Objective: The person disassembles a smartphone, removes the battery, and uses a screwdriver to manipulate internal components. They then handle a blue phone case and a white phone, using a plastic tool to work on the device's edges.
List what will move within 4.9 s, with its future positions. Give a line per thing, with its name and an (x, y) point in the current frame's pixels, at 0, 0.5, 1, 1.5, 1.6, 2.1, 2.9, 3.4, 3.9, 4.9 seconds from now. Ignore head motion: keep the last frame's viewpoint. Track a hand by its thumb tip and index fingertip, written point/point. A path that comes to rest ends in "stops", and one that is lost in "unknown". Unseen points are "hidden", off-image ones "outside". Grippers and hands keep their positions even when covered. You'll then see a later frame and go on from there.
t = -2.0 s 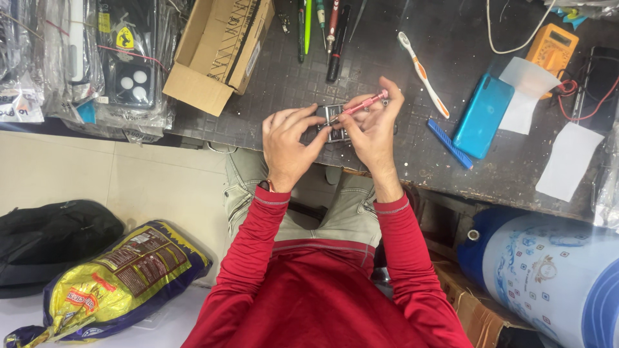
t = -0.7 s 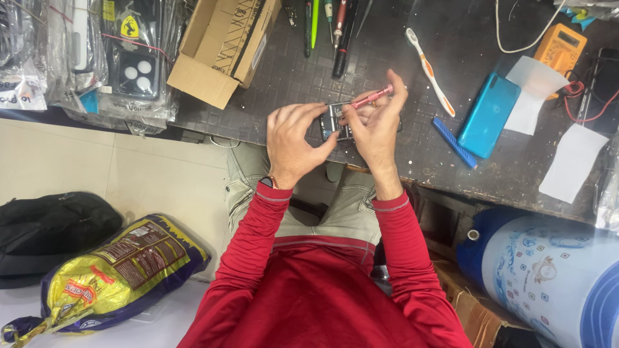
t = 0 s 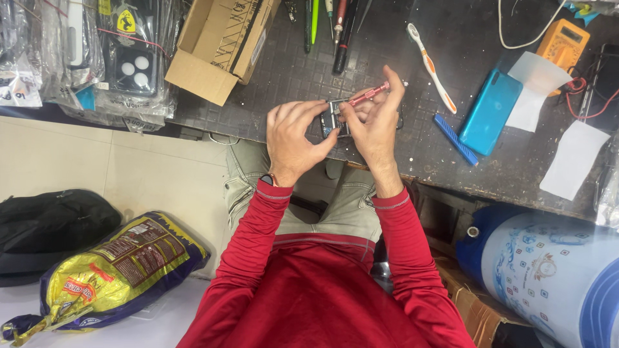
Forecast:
pink precision screwdriver: (366, 96) (365, 98) (357, 108) hidden hidden hidden hidden (365, 109) (360, 117) (359, 117)
smartphone body with battery: (346, 115) (346, 116) (359, 115) (385, 102) (373, 106) (333, 120) (331, 122) (352, 110) (359, 111) (359, 110)
right hand: (345, 105)/(387, 67) (345, 106)/(385, 69) (337, 112)/(366, 87) (331, 115)/(333, 105) (324, 112)/(334, 105) (328, 107)/(354, 95) (329, 105)/(343, 90) (346, 117)/(386, 85) (343, 124)/(380, 92) (342, 123)/(378, 91)

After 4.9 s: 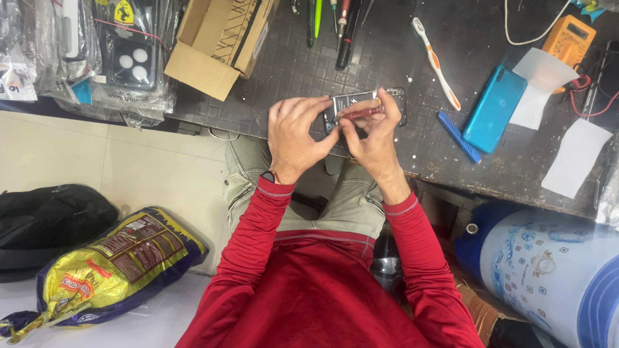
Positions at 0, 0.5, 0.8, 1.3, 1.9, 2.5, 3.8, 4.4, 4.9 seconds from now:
pink precision screwdriver: (362, 113) hidden hidden hidden hidden hidden (468, 99) stops
smartphone body with battery: (361, 106) (367, 108) (378, 105) (367, 95) (366, 96) (366, 95) (358, 112) (364, 109) (364, 102)
blue phone back cover: (494, 109) (494, 109) (494, 109) (494, 109) (494, 109) (494, 109) (488, 101) (500, 114) (477, 131)
left hand: (336, 127)/(328, 103) (334, 129)/(328, 103) (333, 129)/(326, 103) (335, 129)/(329, 103) (335, 127)/(329, 102) (336, 125)/(329, 102) (334, 129)/(321, 105) (352, 132)/(348, 83) (357, 124)/(351, 89)
right hand: (343, 119)/(381, 87) (333, 125)/(337, 114) (327, 127)/(319, 114) (332, 119)/(351, 106) (331, 116)/(353, 111) (330, 115)/(355, 111) (452, 113)/(505, 110) (465, 127)/(523, 128) (442, 144)/(484, 137)

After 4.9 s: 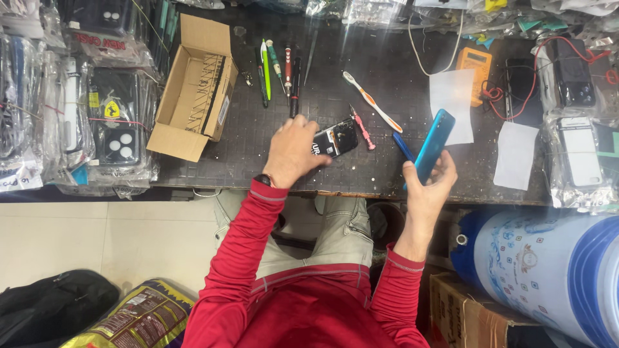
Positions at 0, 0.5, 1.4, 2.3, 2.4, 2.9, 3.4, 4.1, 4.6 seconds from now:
smartphone body with battery: (329, 142) (316, 136) (326, 158) (328, 178) (328, 179) (330, 186) (328, 190) stops
blue phone back cover: (432, 148) (422, 149) (374, 151) stops
left hand: (327, 162)/(315, 133) (319, 130)/(327, 124) (323, 157)/(326, 137) (334, 179)/(330, 157) (338, 180)/(332, 159) (345, 183)/(337, 166) (349, 188)/(341, 170) (346, 192)/(339, 175) (347, 190)/(336, 170)
right hand: (407, 165)/(443, 152) (412, 170)/(421, 148) (346, 165)/(350, 143) (340, 203)/(358, 179) (346, 200)/(363, 179) (358, 197)/(363, 187) (357, 200)/(361, 191) (351, 202)/(354, 197) (355, 196)/(357, 189)

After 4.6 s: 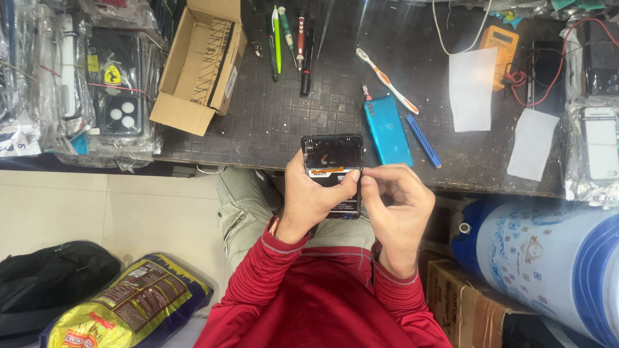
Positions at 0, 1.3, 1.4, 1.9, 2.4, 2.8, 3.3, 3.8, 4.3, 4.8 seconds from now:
smartphone body with battery: (333, 174) (317, 167) (315, 166) (312, 160) (309, 158) (313, 156) (322, 159) (332, 163) (353, 177) (362, 144)
blue phone back cover: (388, 133) (388, 133) (388, 133) (388, 133) (388, 136) (383, 144) (322, 157) (331, 160) (352, 177) (364, 145)
left hand: (357, 173)/(346, 152) (340, 163)/(326, 145) (339, 162)/(325, 144) (326, 151)/(319, 139) (303, 143)/(318, 131) (293, 136)/(324, 129) (297, 139)/(333, 127) (323, 148)/(335, 136) (352, 179)/(358, 165) (345, 152)/(348, 142)
right hand: (364, 179)/(367, 172) (351, 201)/(353, 194) (350, 202)/(352, 196) (369, 190)/(366, 187) (375, 167)/(414, 143) (361, 182)/(409, 144) (311, 199)/(343, 155) (333, 187)/(357, 151) (378, 163)/(375, 166) (382, 146)/(390, 133)

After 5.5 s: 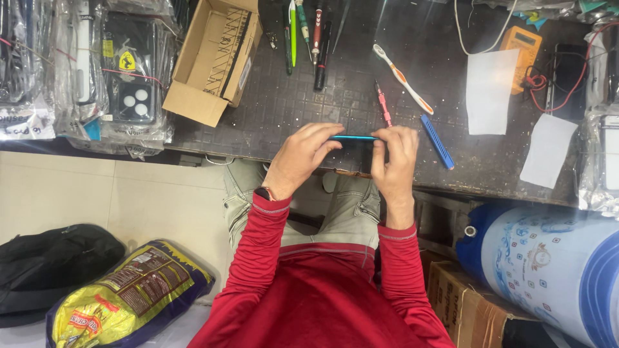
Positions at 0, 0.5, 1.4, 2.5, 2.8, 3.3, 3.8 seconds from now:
smartphone body with battery: (355, 141) (354, 135) (387, 135) (362, 134) (354, 134) (343, 132) (348, 133)
blue phone back cover: (355, 139) (354, 137) (389, 135) (364, 133) (356, 133) (344, 135) (348, 136)
left hand: (339, 145)/(340, 128) (337, 141)/(338, 123) (368, 135)/(374, 116) (350, 136)/(353, 123) (342, 136)/(341, 128) (330, 138)/(334, 118) (325, 135)/(329, 126)
right hand: (375, 140)/(374, 133) (369, 139)/(373, 135) (416, 151)/(421, 142) (371, 136)/(377, 129) (367, 137)/(370, 131) (359, 138)/(367, 135) (361, 140)/(370, 138)

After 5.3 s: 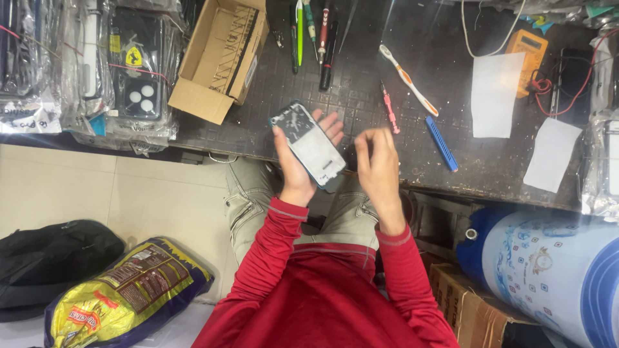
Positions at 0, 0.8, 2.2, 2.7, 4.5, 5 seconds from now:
smartphone body with battery: (308, 144) (360, 148) (530, 150) (529, 145) (513, 149) (513, 149)
black smartphone: (574, 85) (574, 85) (574, 85) (574, 85) hidden (531, 124)
left hand: (270, 123)/(320, 102) (324, 123)/(359, 112) (351, 137)/(358, 139) (354, 139)/(358, 141) (357, 139)/(361, 142) (359, 144)/(358, 121)
right hand: (357, 139)/(362, 139) (370, 162)/(369, 154) (535, 157)/(558, 159) (537, 153)/(564, 154) unknown

